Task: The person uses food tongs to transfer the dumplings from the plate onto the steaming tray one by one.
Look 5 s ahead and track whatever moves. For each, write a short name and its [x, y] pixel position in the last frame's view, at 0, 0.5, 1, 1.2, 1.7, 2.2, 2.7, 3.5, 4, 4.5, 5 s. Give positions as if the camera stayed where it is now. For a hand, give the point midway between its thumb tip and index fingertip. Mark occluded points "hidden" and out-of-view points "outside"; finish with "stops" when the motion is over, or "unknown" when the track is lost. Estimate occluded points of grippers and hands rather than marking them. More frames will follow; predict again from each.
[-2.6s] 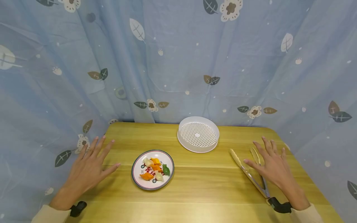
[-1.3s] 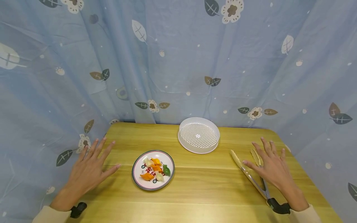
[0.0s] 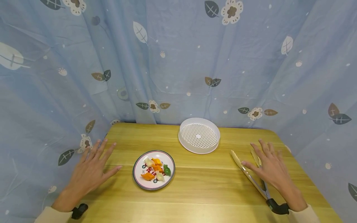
metal food tongs with cream tips: [249, 176] [249, 176] [249, 176] [249, 176] [249, 176] [248, 174] [248, 174] [249, 169] [243, 168] [235, 168] [226, 168]
left hand: [116, 156] [119, 160] [127, 166] [130, 167] [135, 167] [137, 169] stops
right hand: [246, 153] [246, 160] [248, 170] [249, 171] [251, 173] [256, 174] [254, 177] [256, 171] [246, 172] [238, 167] [227, 166]

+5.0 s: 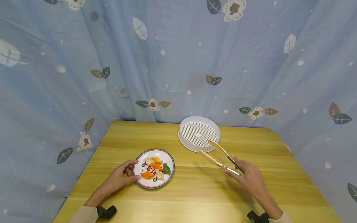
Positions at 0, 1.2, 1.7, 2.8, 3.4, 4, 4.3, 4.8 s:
metal food tongs with cream tips: [226, 167] [201, 176] [193, 181] [189, 178] [193, 168] [197, 161] [202, 152] [210, 140]
green dumpling: [167, 168] [167, 168] [167, 168] [166, 165] [169, 156] [174, 148] [180, 138] [192, 128]
right hand: [228, 166] [204, 173] [195, 178] [192, 177] [197, 170] [201, 162] [206, 153] [213, 142]

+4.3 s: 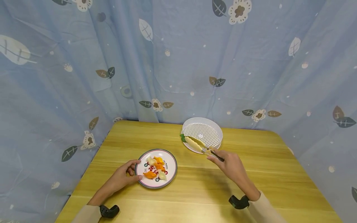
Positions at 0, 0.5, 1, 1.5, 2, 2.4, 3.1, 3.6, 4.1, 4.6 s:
metal food tongs with cream tips: [205, 152] [213, 141] [217, 135] [217, 135] [216, 136] [212, 140] [198, 153] [189, 162] [184, 170] [182, 170]
green dumpling: [183, 138] [195, 128] [203, 125] [203, 127] stops
right hand: [209, 154] [216, 143] [219, 138] [219, 141] [219, 140] [215, 141] [200, 152] [191, 161] [186, 167] [184, 168]

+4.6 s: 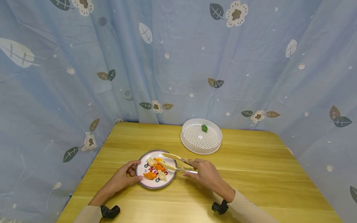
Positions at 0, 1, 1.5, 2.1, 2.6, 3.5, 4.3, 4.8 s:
metal food tongs with cream tips: [182, 170] [179, 167] [180, 167] [189, 157] [200, 146] [211, 139] stops
yellow dumpling: [158, 160] [159, 159] [160, 156] [170, 144] [183, 132] [199, 126] stops
right hand: [183, 168] [182, 168] [183, 166] [193, 160] [203, 146] [215, 140] stops

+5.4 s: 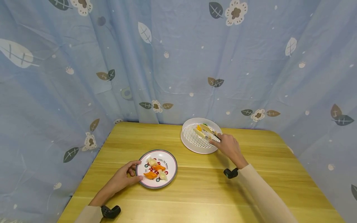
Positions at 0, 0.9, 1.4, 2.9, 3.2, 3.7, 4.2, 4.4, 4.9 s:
metal food tongs with cream tips: [208, 138] [200, 153] [196, 163] [189, 185] [187, 187] [185, 185] [186, 184] [188, 181] [191, 177]
white dumpling: [163, 176] [163, 176] [163, 176] [163, 176] [163, 176] [162, 174] [162, 173] [164, 170] [165, 163]
right hand: [211, 141] [201, 152] [199, 162] [191, 182] [189, 184] [187, 184] [188, 182] [190, 180] [193, 176]

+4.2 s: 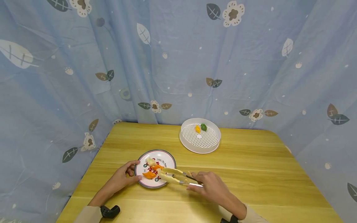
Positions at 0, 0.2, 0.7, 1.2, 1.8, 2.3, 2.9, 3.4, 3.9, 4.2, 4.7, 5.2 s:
metal food tongs with cream tips: [185, 183] [187, 181] [189, 176] [194, 166] [199, 156] [202, 148] [204, 140] [203, 138] [202, 138] [202, 138] [201, 138] [198, 144]
white dumpling: [161, 172] [162, 169] [163, 163] [171, 150] [179, 141] [185, 134] [190, 130] stops
right hand: [187, 182] [188, 179] [191, 175] [197, 166] [203, 156] [205, 148] [206, 141] [204, 139] [204, 139] [203, 138] [203, 137] [200, 143]

